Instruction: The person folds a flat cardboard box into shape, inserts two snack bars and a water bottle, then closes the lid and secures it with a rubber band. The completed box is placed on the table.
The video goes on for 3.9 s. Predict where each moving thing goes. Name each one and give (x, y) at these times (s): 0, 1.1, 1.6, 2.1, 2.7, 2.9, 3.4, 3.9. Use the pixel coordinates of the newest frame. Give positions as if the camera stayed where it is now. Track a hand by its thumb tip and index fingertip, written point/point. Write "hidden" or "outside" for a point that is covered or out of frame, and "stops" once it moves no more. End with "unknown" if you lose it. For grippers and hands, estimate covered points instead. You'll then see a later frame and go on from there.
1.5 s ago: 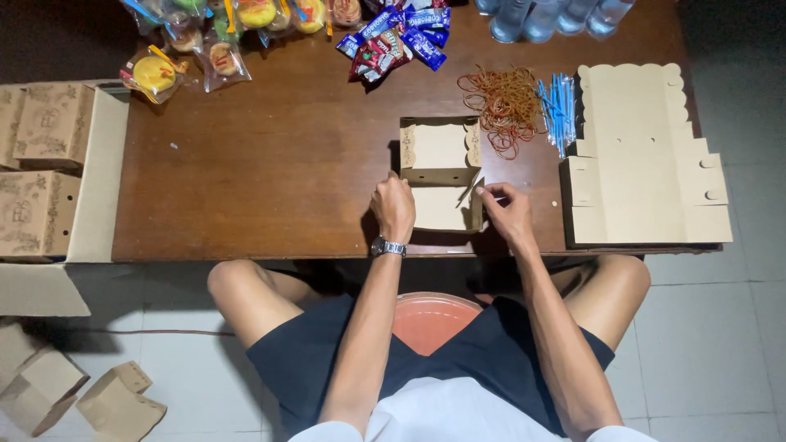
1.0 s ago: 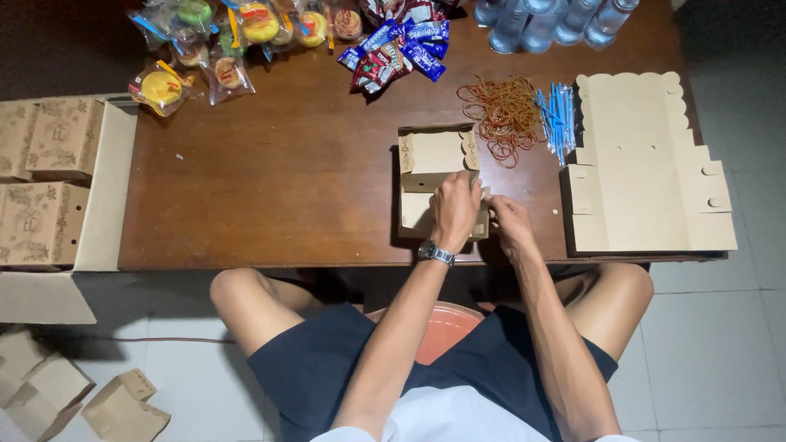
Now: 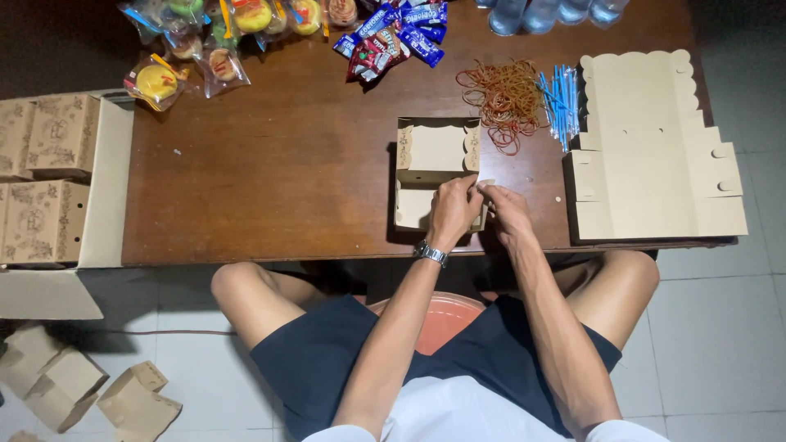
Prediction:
left hand: (475, 189)/(479, 179) (480, 189)/(475, 183) (474, 183)/(472, 184) (477, 188)/(468, 184) (471, 193)/(465, 185) (472, 190)/(463, 184) (418, 162)/(414, 156) (397, 150)/(391, 138)

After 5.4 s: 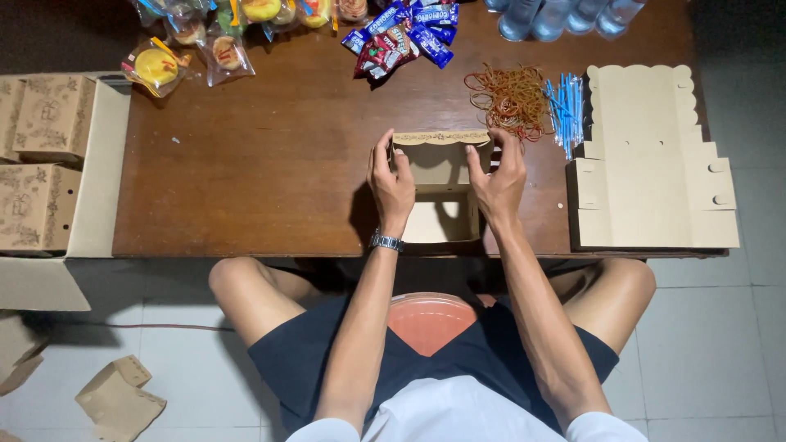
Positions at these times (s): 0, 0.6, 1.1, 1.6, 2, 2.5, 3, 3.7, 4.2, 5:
left hand: (397, 153)/(391, 130) (393, 155)/(394, 135) (394, 156)/(393, 136) (402, 173)/(403, 154) (402, 165)/(402, 153) (402, 158)/(404, 151) (407, 159)/(405, 153) (406, 163)/(402, 153) (408, 160)/(405, 142) (410, 160)/(402, 141)
right hand: (472, 149)/(491, 130) (492, 152)/(491, 138) (487, 154)/(496, 133) (406, 167)/(415, 157) (407, 157)/(406, 151) (417, 153)/(411, 151) (415, 158)/(411, 154) (413, 161)/(413, 159) (421, 158)/(420, 158) (425, 169)/(407, 154)

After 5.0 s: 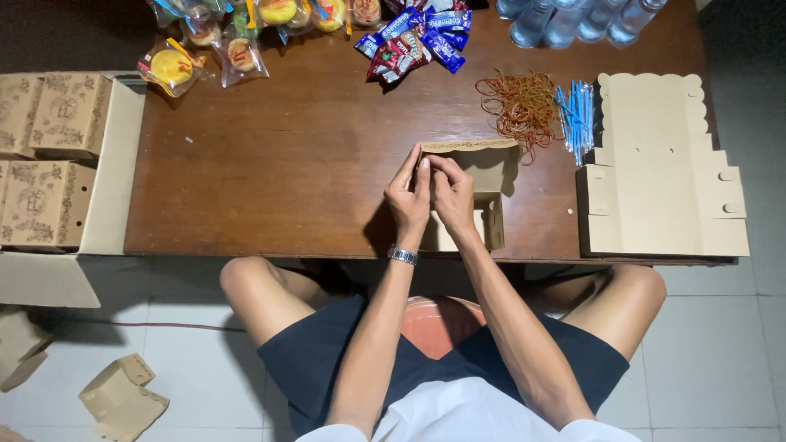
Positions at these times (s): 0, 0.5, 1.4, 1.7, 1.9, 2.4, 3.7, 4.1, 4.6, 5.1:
brown cardboard snack box: (465, 195) (456, 193) (452, 197) (451, 200) (451, 200) (448, 194) (444, 193) stops
left hand: (425, 162)/(417, 143) (411, 153)/(410, 135) (508, 176)/(493, 163) (499, 171)/(498, 170) (509, 175)/(501, 166) (498, 176)/(502, 174) (500, 175)/(496, 176) (498, 176)/(492, 175) (491, 177)/(478, 164) (489, 174)/(486, 169)
right hand: (438, 171)/(421, 156) (534, 163)/(539, 149) (509, 171)/(510, 164) (509, 173)/(512, 165) (511, 173)/(513, 162) (512, 171)/(508, 171) (497, 174)/(509, 163) (502, 175)/(503, 170) stops

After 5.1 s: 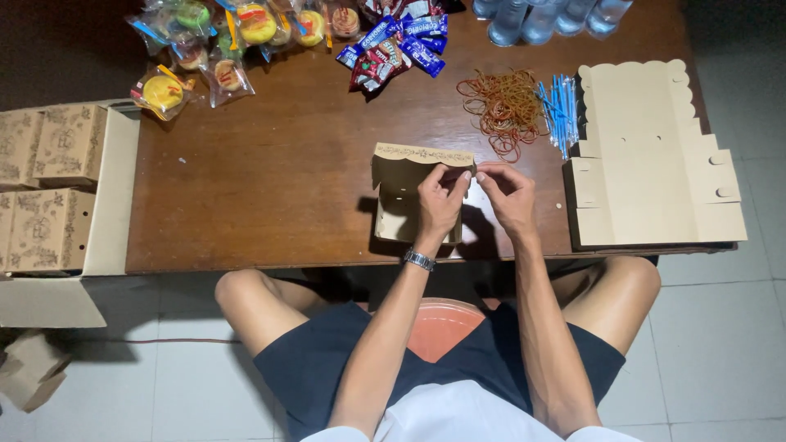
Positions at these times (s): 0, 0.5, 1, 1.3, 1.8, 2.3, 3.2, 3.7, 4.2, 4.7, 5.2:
left hand: (469, 174)/(466, 168) (459, 175)/(456, 180) (461, 176)/(454, 170) (418, 176)/(419, 166) (379, 167)/(378, 142) (381, 173)/(382, 145) (387, 197)/(386, 180) (388, 191)/(379, 169) (410, 196)/(410, 188) (416, 198)/(419, 192) (419, 197)/(423, 196)
right hand: (477, 173)/(477, 167) (473, 176)/(475, 168) (464, 169)/(476, 160) (473, 165)/(477, 164) (474, 163)/(477, 162) (473, 168)/(482, 149) (470, 189)/(475, 177) (463, 186)/(472, 165) (460, 203)/(450, 189) (442, 205)/(434, 193) (441, 203)/(433, 195)

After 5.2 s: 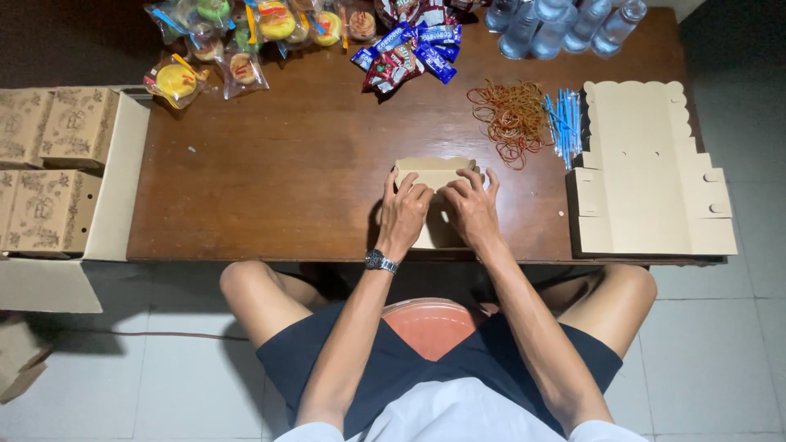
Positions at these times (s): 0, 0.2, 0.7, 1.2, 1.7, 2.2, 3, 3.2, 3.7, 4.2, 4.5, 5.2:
red Pilus snack packet: (393, 69) (393, 69) (393, 69) (393, 69) (395, 63) (387, 84) (433, 156) (423, 176) (437, 205) (438, 211) (442, 201) (423, 212)
left hand: (427, 197)/(431, 195) (416, 198)/(419, 196) (405, 198)/(410, 196) (420, 178)/(417, 175) (381, 67)/(360, 54) (376, 83)/(371, 77) (392, 131)/(412, 128) (400, 161)/(422, 157) (434, 185)/(426, 183) (421, 191)/(428, 182) (397, 187)/(397, 174) (401, 204)/(398, 185)
right hand: (447, 203)/(441, 195) (463, 208)/(454, 194) (476, 202)/(470, 194) (462, 183)/(469, 174) (399, 73)/(412, 77) (376, 79)/(389, 79) (453, 164)/(449, 146) (431, 192)/(418, 177) (452, 182)/(444, 196) (455, 190)/(445, 194) (459, 183)/(455, 190) (433, 203)/(448, 200)

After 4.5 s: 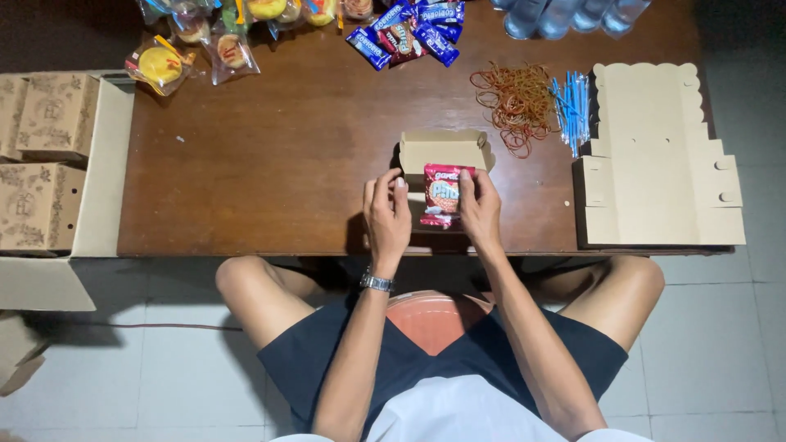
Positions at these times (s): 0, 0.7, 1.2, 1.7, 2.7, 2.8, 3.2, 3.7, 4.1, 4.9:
red Pilus snack packet: (446, 194) (425, 204) stops
blue Goriorio snack bar: (436, 44) (436, 44) (436, 44) (436, 44) (436, 44) (436, 44) (437, 41) (454, 66) (462, 137) (449, 190)
left hand: (399, 182)/(399, 168) (403, 199)/(399, 177) (405, 198)/(402, 178) (419, 199)/(421, 195) (435, 96)/(443, 74) (434, 92)/(441, 71) (433, 65)/(441, 49) (447, 81)/(454, 67) (459, 141)/(464, 124) (425, 182)/(432, 174)
right hand: (463, 175)/(459, 182) (436, 196)/(451, 191) (424, 216)/(415, 193) (435, 213)/(424, 198) (438, 78)/(439, 61) (439, 72)/(439, 50) (449, 66)/(444, 36) (460, 69)/(461, 50) (479, 140)/(475, 125) (479, 182)/(471, 181)

